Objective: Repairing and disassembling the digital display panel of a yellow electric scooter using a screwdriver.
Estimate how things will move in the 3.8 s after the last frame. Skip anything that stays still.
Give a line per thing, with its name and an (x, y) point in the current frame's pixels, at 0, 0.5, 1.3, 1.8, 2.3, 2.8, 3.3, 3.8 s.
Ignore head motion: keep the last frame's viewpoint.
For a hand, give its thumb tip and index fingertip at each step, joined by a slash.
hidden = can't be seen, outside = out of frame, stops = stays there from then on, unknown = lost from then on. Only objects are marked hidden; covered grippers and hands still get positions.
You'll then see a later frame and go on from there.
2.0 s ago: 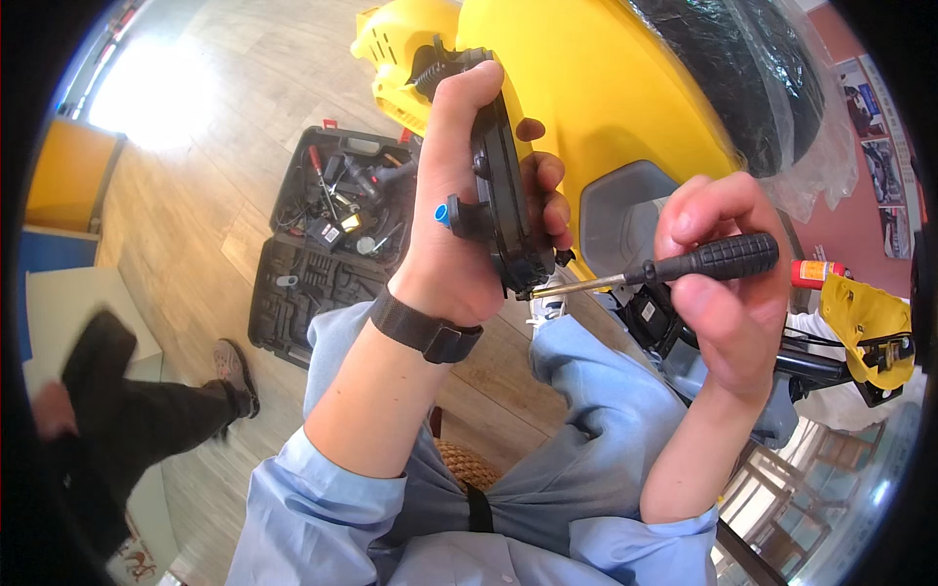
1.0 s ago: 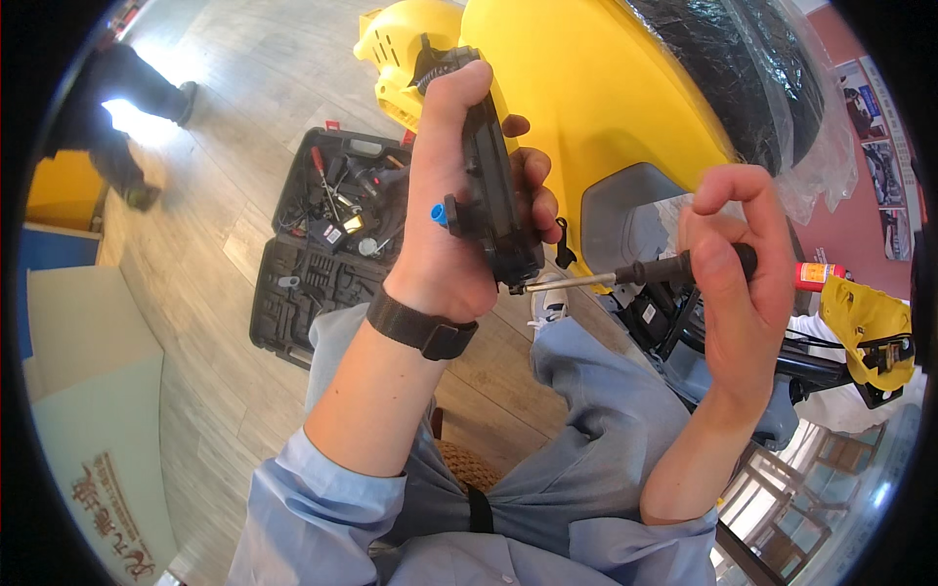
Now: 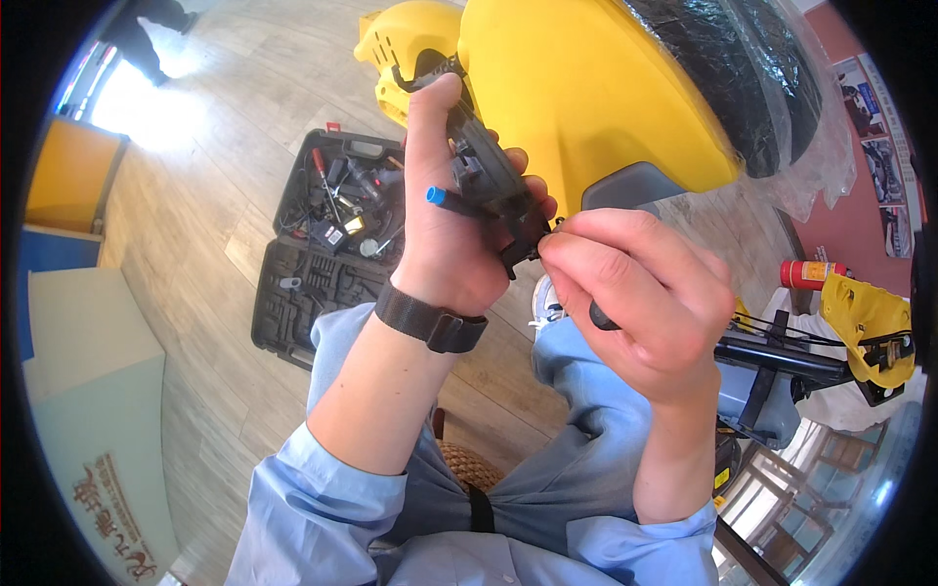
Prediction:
black scooter display panel: (487, 170) (498, 174) (507, 180) (506, 186) (489, 173) stops
left hand: (434, 79)/(500, 132) (446, 89)/(513, 116) (462, 82)/(514, 142) (446, 96)/(506, 149) (432, 84)/(488, 137) (437, 93)/(499, 122) (441, 99)/(501, 132) (443, 100)/(509, 143)
right hand: (571, 257)/(567, 242) (572, 264)/(573, 244) (582, 277)/(579, 252) (573, 260)/(579, 248) (565, 258)/(568, 240) (570, 258)/(568, 255) (565, 263)/(564, 257) (565, 253)/(557, 235)

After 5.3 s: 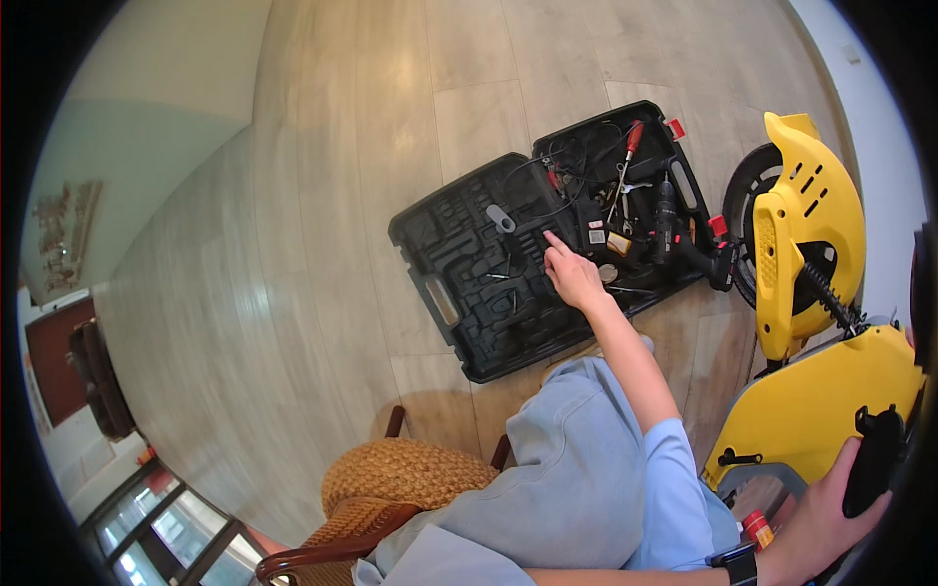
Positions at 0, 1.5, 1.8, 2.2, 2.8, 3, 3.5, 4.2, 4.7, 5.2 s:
black scooter display panel: (874, 461) (789, 575) outside outside outside outside (758, 585) (765, 573) (763, 566) (769, 574)
black-handled screwdriver: hidden outside outside outside outside outside outside outside outside (792, 580)
right hand: (550, 270)/(553, 262) outside/(801, 567) outside unknown

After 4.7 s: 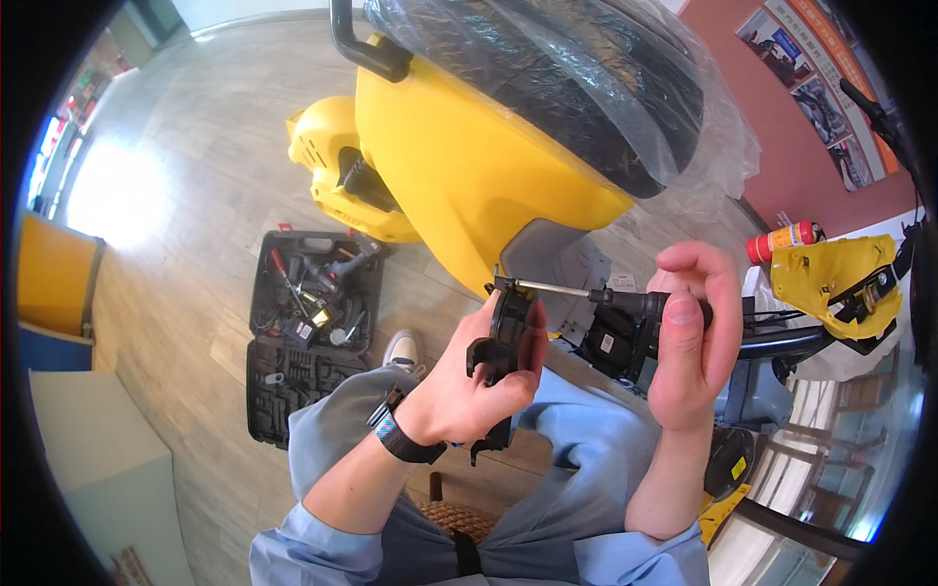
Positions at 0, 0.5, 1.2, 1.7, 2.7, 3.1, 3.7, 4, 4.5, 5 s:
black scooter display panel: (504, 359) (515, 355) (509, 367) (503, 363) (506, 364) (512, 367) (522, 373) (529, 381) (536, 379) (534, 374)
black-handled screwdriver: (623, 300) (634, 286) (628, 295) (619, 290) (618, 285) (623, 293) (646, 278) (636, 288) (605, 299) (596, 288)
left hand: (528, 380)/(539, 330) (544, 373)/(495, 230) (529, 388)/(506, 228) (524, 384)/(499, 224) (529, 382)/(510, 223) (531, 387)/(518, 229) (538, 394)/(529, 238) (547, 406)/(529, 259) (552, 393)/(527, 271) (551, 386)/(527, 272)
right hand: (674, 297)/(664, 261) (683, 268)/(665, 257) (690, 280)/(661, 255) (663, 280)/(653, 251) (666, 268)/(666, 248) (663, 267)/(662, 250) (667, 279)/(687, 238) (610, 281)/(611, 274) (564, 301)/(569, 309) (558, 299)/(561, 308)

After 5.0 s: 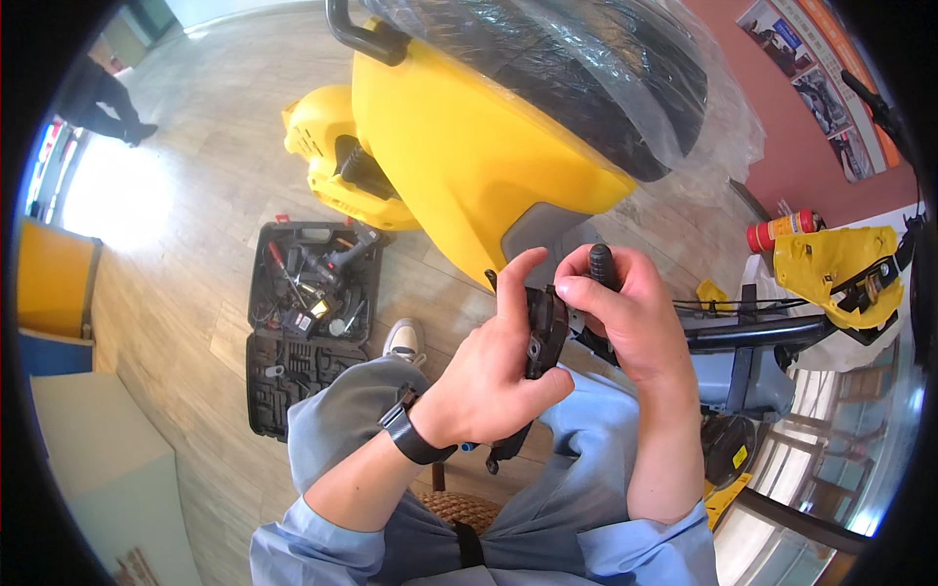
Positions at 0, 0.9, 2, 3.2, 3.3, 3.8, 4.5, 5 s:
black scooter display panel: (538, 360) (564, 347) (554, 347) (488, 316) (476, 332) (304, 290) (256, 308) (417, 372)
black-handled screwdriver: (601, 272) (607, 278) (601, 268) (477, 300) (470, 302) (331, 343) (355, 294) (540, 297)
left hand: (556, 373)/(529, 257) (567, 371)/(536, 265) (559, 364)/(532, 283) (509, 322)/(485, 232) (481, 325)/(475, 218) (262, 255)/(300, 224) (202, 248)/(266, 206) (412, 279)/(507, 304)
right hand: (561, 283)/(565, 292) (573, 294)/(577, 294) (559, 282)/(561, 288) (516, 261)/(512, 269) (454, 314)/(467, 315) (329, 356)/(332, 350) (341, 280)/(341, 286) (515, 301)/(495, 282)

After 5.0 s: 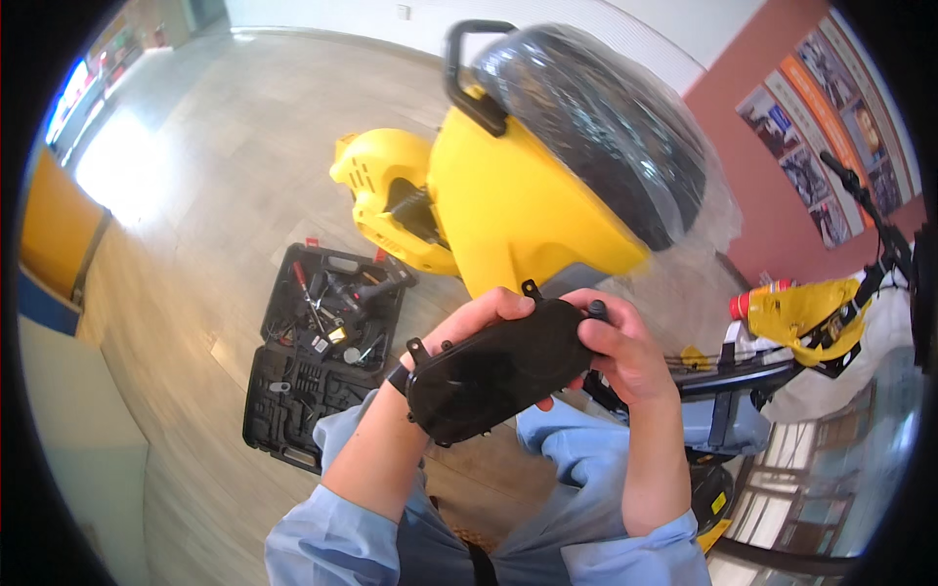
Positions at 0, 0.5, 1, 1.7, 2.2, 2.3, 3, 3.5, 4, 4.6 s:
black scooter display panel: (501, 369) (596, 309) (536, 318) (547, 340) (541, 332) (539, 331) (535, 327) (533, 327) (523, 332) (522, 332)
black-handled screwdriver: (595, 319) (674, 347) (613, 345) (636, 328) (613, 339) (612, 341) (604, 340) (606, 330) (601, 337) (597, 335)
left hand: (519, 296)/(571, 323) (559, 289)/(583, 274) (486, 265)/(547, 261) (518, 272)/(573, 286) (496, 266)/(557, 284) (493, 264)/(554, 282) (492, 261)/(546, 277) (499, 266)/(536, 284) (487, 269)/(529, 286) unknown
right hand: (585, 317)/(559, 310) (671, 310)/(658, 316) (592, 335)/(597, 341) (667, 311)/(662, 310) (624, 334)/(645, 321) (618, 338)/(644, 323) (612, 337)/(640, 318) (644, 313)/(630, 307) (635, 323)/(629, 304) (639, 321)/(626, 305)

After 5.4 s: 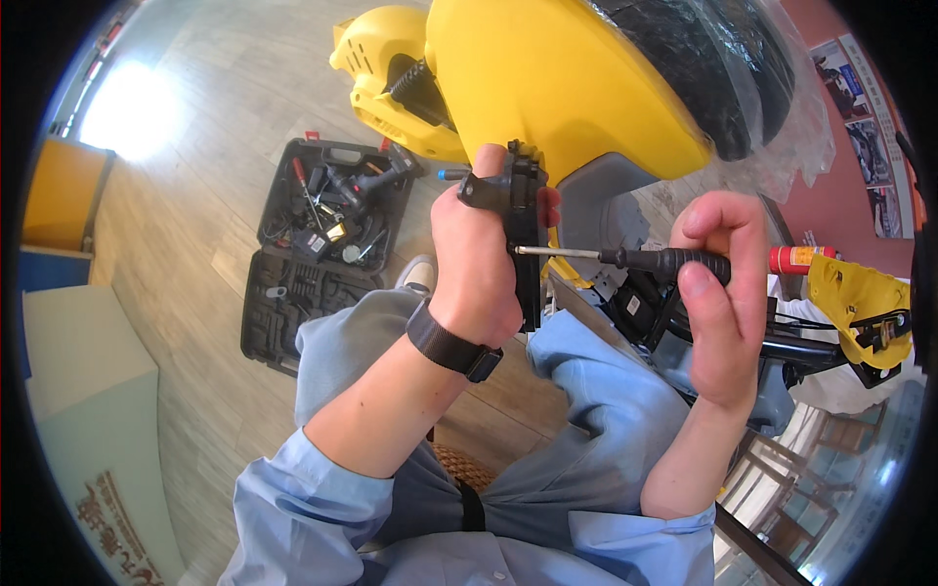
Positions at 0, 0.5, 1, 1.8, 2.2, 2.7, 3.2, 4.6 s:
black scooter display panel: (526, 236) (531, 239) (529, 237) (528, 237) (532, 237) (533, 235) (534, 237) (540, 255)
black-handled screwdriver: (636, 259) (641, 258) (642, 259) (641, 255) (646, 247) (648, 249) (647, 248) (605, 266)
left hand: (478, 145)/(540, 174) (483, 148)/(541, 178) (480, 146)/(539, 176) (480, 145)/(539, 174) (486, 148)/(543, 175) (485, 145)/(543, 173) (487, 147)/(545, 174) (502, 174)/(543, 192)
right hand: (717, 249)/(685, 214) (718, 251)/(689, 223) (692, 246)/(693, 221) (696, 255)/(687, 221) (705, 244)/(708, 205) (717, 227)/(690, 215) (690, 243)/(695, 203) (579, 251)/(590, 235)

